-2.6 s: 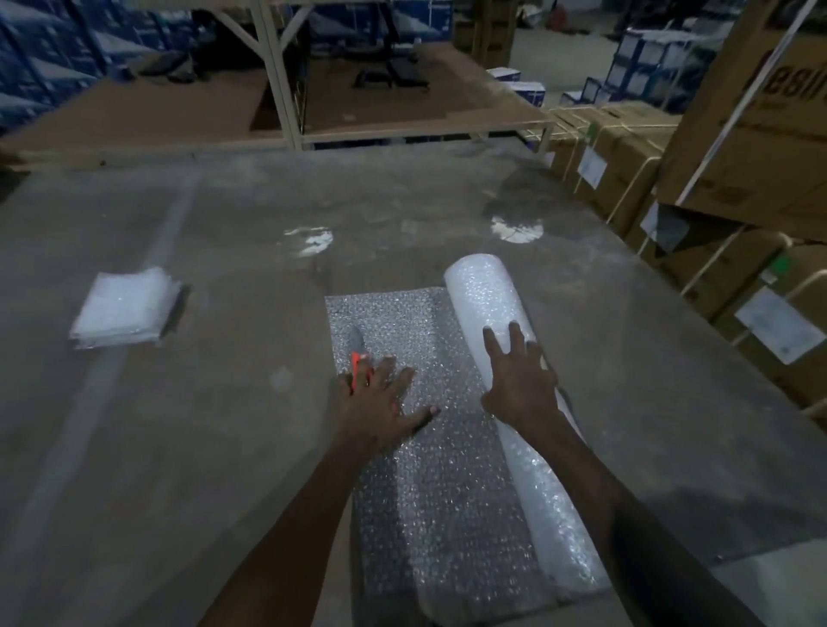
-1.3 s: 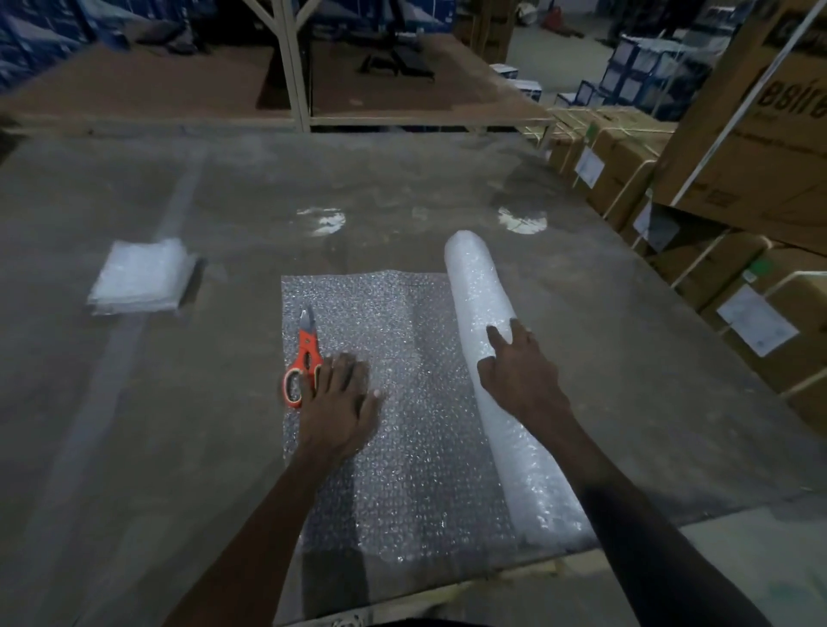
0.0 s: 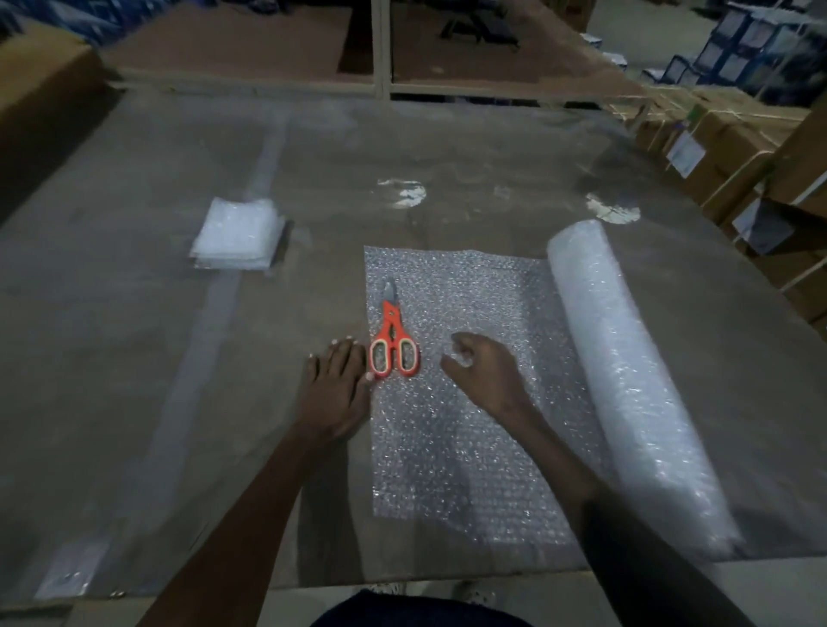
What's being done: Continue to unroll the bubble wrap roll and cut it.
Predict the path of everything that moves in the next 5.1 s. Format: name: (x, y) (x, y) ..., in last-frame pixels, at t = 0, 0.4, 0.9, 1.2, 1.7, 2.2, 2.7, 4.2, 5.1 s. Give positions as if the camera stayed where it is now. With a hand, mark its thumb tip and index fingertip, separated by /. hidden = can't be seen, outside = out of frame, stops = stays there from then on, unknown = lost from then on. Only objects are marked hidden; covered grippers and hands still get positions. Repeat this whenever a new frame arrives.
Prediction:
orange-handled scissors: (392, 328) (390, 326) (424, 342) (465, 366) (527, 516) outside outside outside outside
left hand: (367, 373)/(359, 350) (366, 377)/(356, 357) (368, 375)/(359, 350) (419, 409)/(406, 373) (458, 468)/(434, 418) (468, 479)/(433, 421) (467, 477)/(433, 420) (462, 474)/(432, 420) (460, 473)/(431, 420)
right hand: (441, 361)/(453, 340) (381, 355)/(403, 343) (416, 353)/(417, 358) (456, 397)/(450, 391) (517, 542)/(518, 558) outside outside outside outside

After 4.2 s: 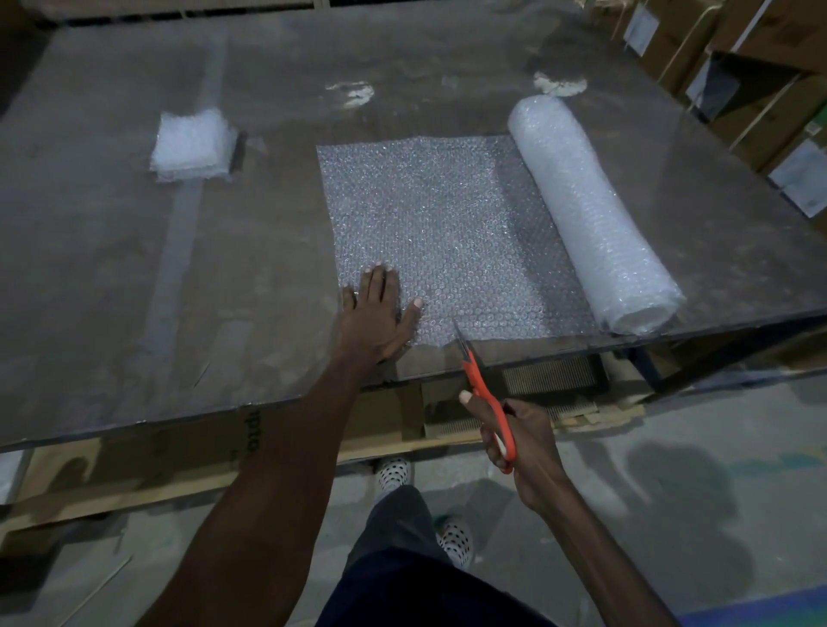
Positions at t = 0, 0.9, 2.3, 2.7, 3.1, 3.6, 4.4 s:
orange-handled scissors: (481, 388) (482, 386) (481, 385) (477, 377) (481, 377) (475, 368) (470, 353)
right hand: (462, 399)/(479, 418) (464, 391)/(478, 413) (464, 388)/(475, 416) (460, 378)/(473, 407) (465, 376)/(471, 404) (458, 370)/(476, 400) (452, 353)/(462, 377)

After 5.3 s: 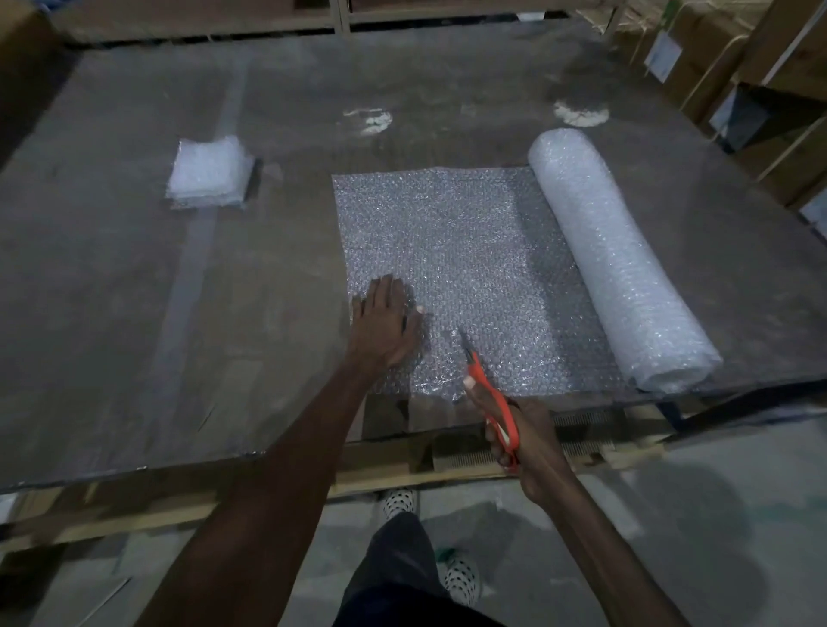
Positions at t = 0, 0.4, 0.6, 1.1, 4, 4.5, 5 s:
orange-handled scissors: (485, 385) (483, 378) (479, 371) (477, 362) hidden hidden (450, 299)
left hand: (416, 309)/(396, 280) (415, 299)/(394, 274) (413, 301)/(395, 273) (416, 301)/(395, 273) (411, 279)/(393, 249) stops
right hand: (468, 386)/(473, 411) (465, 383)/(480, 409) (460, 377)/(476, 402) (456, 365)/(476, 393) unknown

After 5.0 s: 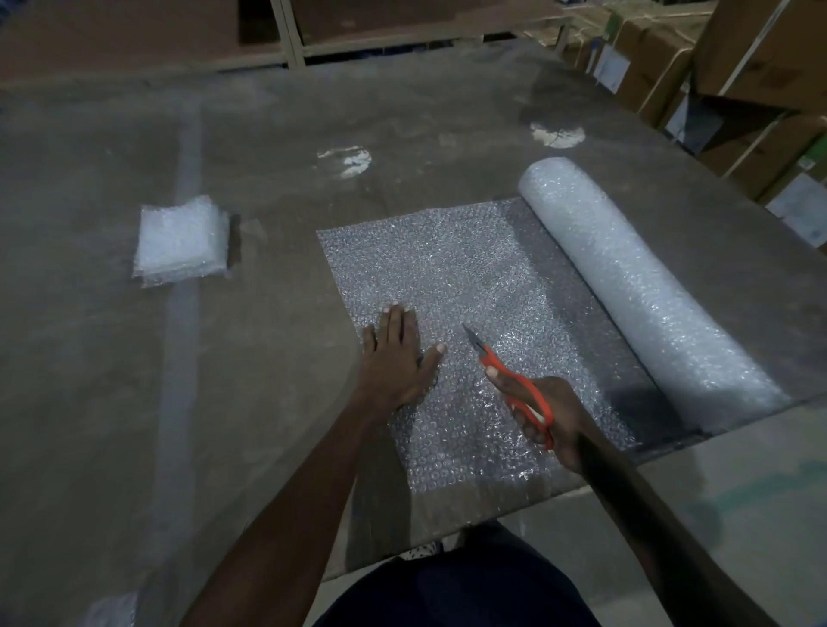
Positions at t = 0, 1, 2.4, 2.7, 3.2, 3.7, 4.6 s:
orange-handled scissors: (503, 371) (493, 355) (472, 327) (469, 318) (465, 310) (461, 304) (455, 294)
left hand: (439, 342)/(408, 309) (421, 313)/(395, 283) (422, 312)/(395, 282) (422, 311)/(395, 282) (413, 298)/(390, 271) (403, 281)/(381, 258) (401, 282)/(380, 258)
right hand: (490, 373)/(505, 408) (479, 358)/(493, 392) (458, 332)/(473, 361) (457, 318)/(465, 351) (452, 310)/(462, 343) (449, 306)/(461, 338) (441, 297)/(457, 329)

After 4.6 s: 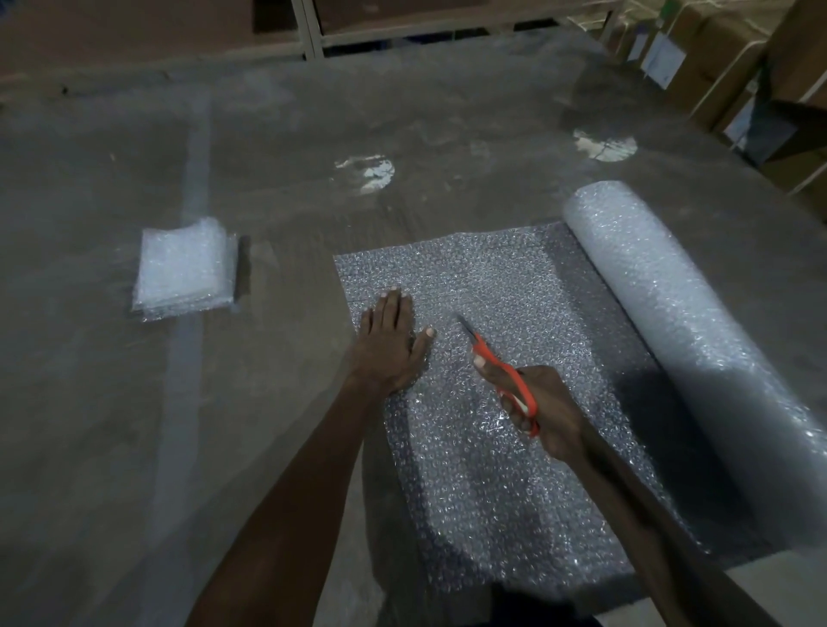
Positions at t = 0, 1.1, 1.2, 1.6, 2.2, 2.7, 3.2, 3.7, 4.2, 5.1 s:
orange-handled scissors: (494, 361) (482, 338) (481, 337) (478, 331) (472, 319) (466, 308) (462, 302) (457, 291) (453, 283) (444, 268)
left hand: (427, 328)/(403, 295) (427, 328)/(404, 295) (427, 328)/(404, 293) (427, 329)/(404, 294) (422, 297)/(400, 270) stops
right hand: (478, 366)/(494, 400) (466, 340)/(475, 372) (464, 339)/(477, 371) (461, 331)/(473, 364) (458, 323)/(467, 352) (451, 312)/(461, 338) (446, 305)/(457, 334) (440, 295)/(455, 321) (437, 286)/(452, 314) (427, 269)/(443, 298)

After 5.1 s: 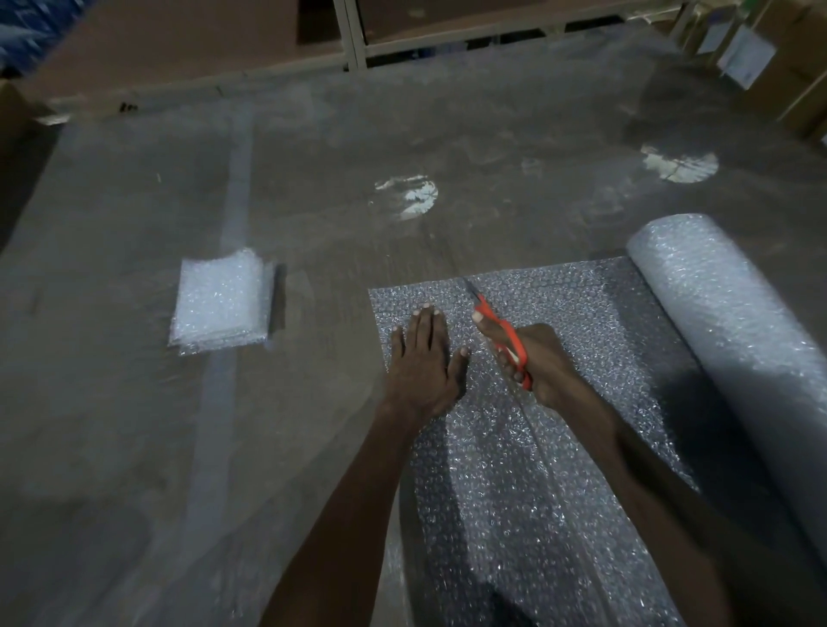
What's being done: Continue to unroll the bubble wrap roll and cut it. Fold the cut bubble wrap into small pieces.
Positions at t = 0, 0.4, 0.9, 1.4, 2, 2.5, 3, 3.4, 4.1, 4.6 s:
orange-handled scissors: (494, 318) (489, 313) (483, 306) (492, 322) (540, 384) (542, 394) (544, 405) stops
bubble wrap strip: hidden hidden (464, 452) (470, 467) (485, 495) (470, 499) (409, 510) (382, 527) (382, 558) (372, 571)
left hand: (463, 346)/(436, 311) (462, 345)/(437, 311) (461, 346)/(435, 312) (453, 352)/(431, 312) (475, 490)/(454, 430) (497, 543)/(459, 471) (408, 581)/(389, 495) (369, 613)/(353, 529) outside/(350, 540) outside
right hand: (474, 320)/(491, 352) (472, 312)/(485, 346) (465, 306)/(479, 339) (486, 346)/(491, 345) (545, 411)/(557, 409) (549, 456)/(554, 446) (433, 550)/(433, 497) (401, 580)/(417, 505) outside outside

